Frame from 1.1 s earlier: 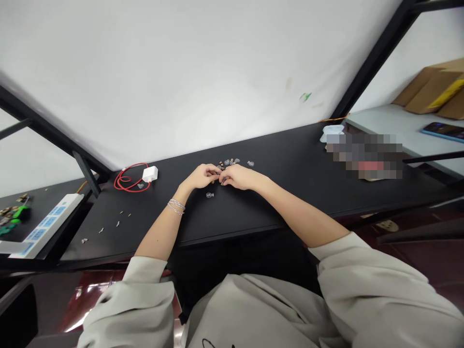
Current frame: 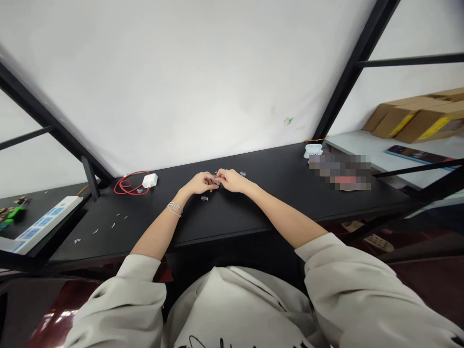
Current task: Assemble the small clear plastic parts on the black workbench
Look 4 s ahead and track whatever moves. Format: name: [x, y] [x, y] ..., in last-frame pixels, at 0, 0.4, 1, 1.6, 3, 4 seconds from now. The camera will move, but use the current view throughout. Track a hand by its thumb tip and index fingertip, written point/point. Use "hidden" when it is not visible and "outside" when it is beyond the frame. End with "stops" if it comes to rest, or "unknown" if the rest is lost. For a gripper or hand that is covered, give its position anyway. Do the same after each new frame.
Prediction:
left hand: [218, 187]/[218, 185] [219, 186]/[218, 183] [216, 191]/[219, 182] [213, 184]/[215, 182] [216, 181]/[219, 177] [200, 174]/[203, 172]
right hand: [217, 178]/[217, 180] [218, 180]/[218, 182] [220, 180]/[218, 182] [220, 181]/[219, 183] [221, 184]/[220, 185] [230, 161]/[229, 165]

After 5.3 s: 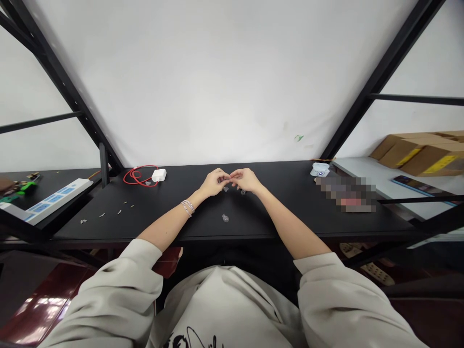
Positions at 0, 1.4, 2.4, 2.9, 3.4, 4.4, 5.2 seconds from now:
left hand: [229, 181]/[231, 179] [228, 173]/[228, 170] [230, 172]/[230, 169] [230, 178]/[229, 174] [220, 182]/[219, 178] [213, 205]/[222, 176] [242, 256]/[245, 213]
right hand: [229, 181]/[229, 180] [228, 174]/[231, 173] [230, 173]/[231, 171] [234, 166]/[237, 165] [244, 167]/[246, 167] [240, 173]/[242, 170] [239, 174]/[245, 170]

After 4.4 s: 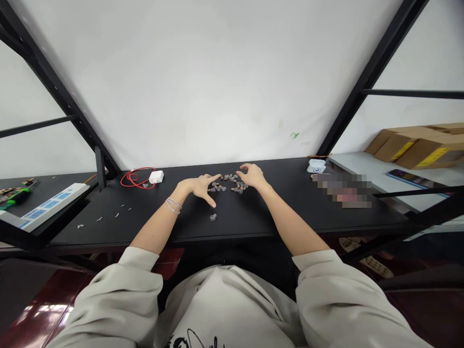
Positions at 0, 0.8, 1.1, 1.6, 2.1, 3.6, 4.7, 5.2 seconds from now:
left hand: [211, 205]/[220, 176] [240, 256]/[242, 212] [236, 223]/[235, 196] [212, 165]/[213, 156] [223, 186]/[221, 180] [224, 184]/[222, 179] [232, 190]/[232, 179] [231, 188]/[233, 182]
right hand: [237, 172]/[239, 169] [236, 173]/[241, 169] [235, 174]/[241, 170] [239, 171]/[242, 168] [239, 179]/[242, 180] [242, 175]/[241, 171] [244, 186]/[241, 184] [242, 185]/[241, 183]

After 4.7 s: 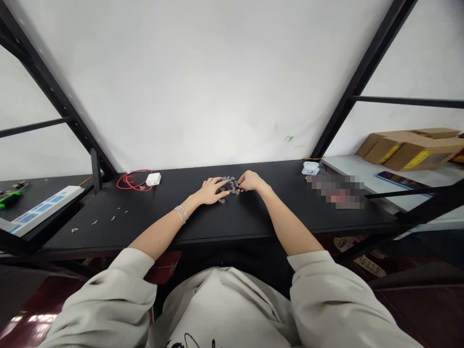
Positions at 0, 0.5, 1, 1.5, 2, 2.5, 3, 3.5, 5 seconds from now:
small clear plastic part: hidden hidden hidden hidden hidden [217, 183] [216, 185] [215, 184] [207, 175]
left hand: [229, 192]/[229, 181] [229, 190]/[230, 184] [220, 187]/[223, 178] [222, 186]/[223, 180] [218, 183]/[221, 184] [216, 184]/[219, 185] [215, 186]/[217, 187] [214, 185]/[215, 185] [206, 177]/[207, 175]
right hand: [241, 188]/[238, 186] [239, 187]/[238, 185] [238, 179]/[238, 176] [237, 178]/[238, 176] [236, 175]/[239, 178] [236, 176]/[241, 177] stops

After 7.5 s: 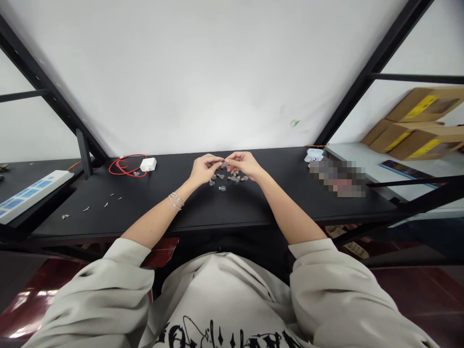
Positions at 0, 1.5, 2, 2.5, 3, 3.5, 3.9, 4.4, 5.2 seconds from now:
left hand: [222, 163]/[224, 161] [222, 161]/[221, 160] [222, 161]/[222, 159] [222, 160]/[223, 159] [222, 160]/[224, 160] [221, 161]/[224, 161] [222, 163]/[224, 163] [224, 168]/[223, 162] [228, 176]/[222, 161]

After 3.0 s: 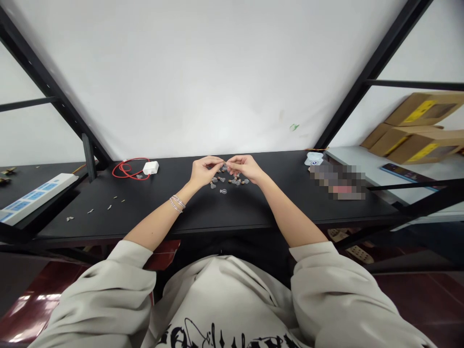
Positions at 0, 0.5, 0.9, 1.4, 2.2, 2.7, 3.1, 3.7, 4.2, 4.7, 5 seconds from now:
small clear plastic cluster: [223, 190] [223, 190] [223, 190] [223, 190] [223, 190] [223, 181] [224, 174] hidden hidden hidden hidden
left hand: [223, 164]/[225, 163] [222, 165]/[225, 164] [223, 166]/[225, 167] [225, 171]/[224, 165] [229, 179]/[223, 164] [227, 196]/[227, 190] [225, 178]/[228, 176] [224, 177]/[225, 167] [225, 177]/[228, 172] [221, 175]/[225, 178] [217, 174]/[222, 177]
right hand: [226, 164]/[226, 166] [226, 165]/[227, 168] [224, 167]/[227, 170] [220, 169]/[222, 171] [223, 168]/[225, 171] [235, 174]/[237, 174] [227, 166]/[228, 169] [226, 169]/[231, 171] [225, 169]/[231, 169] stops

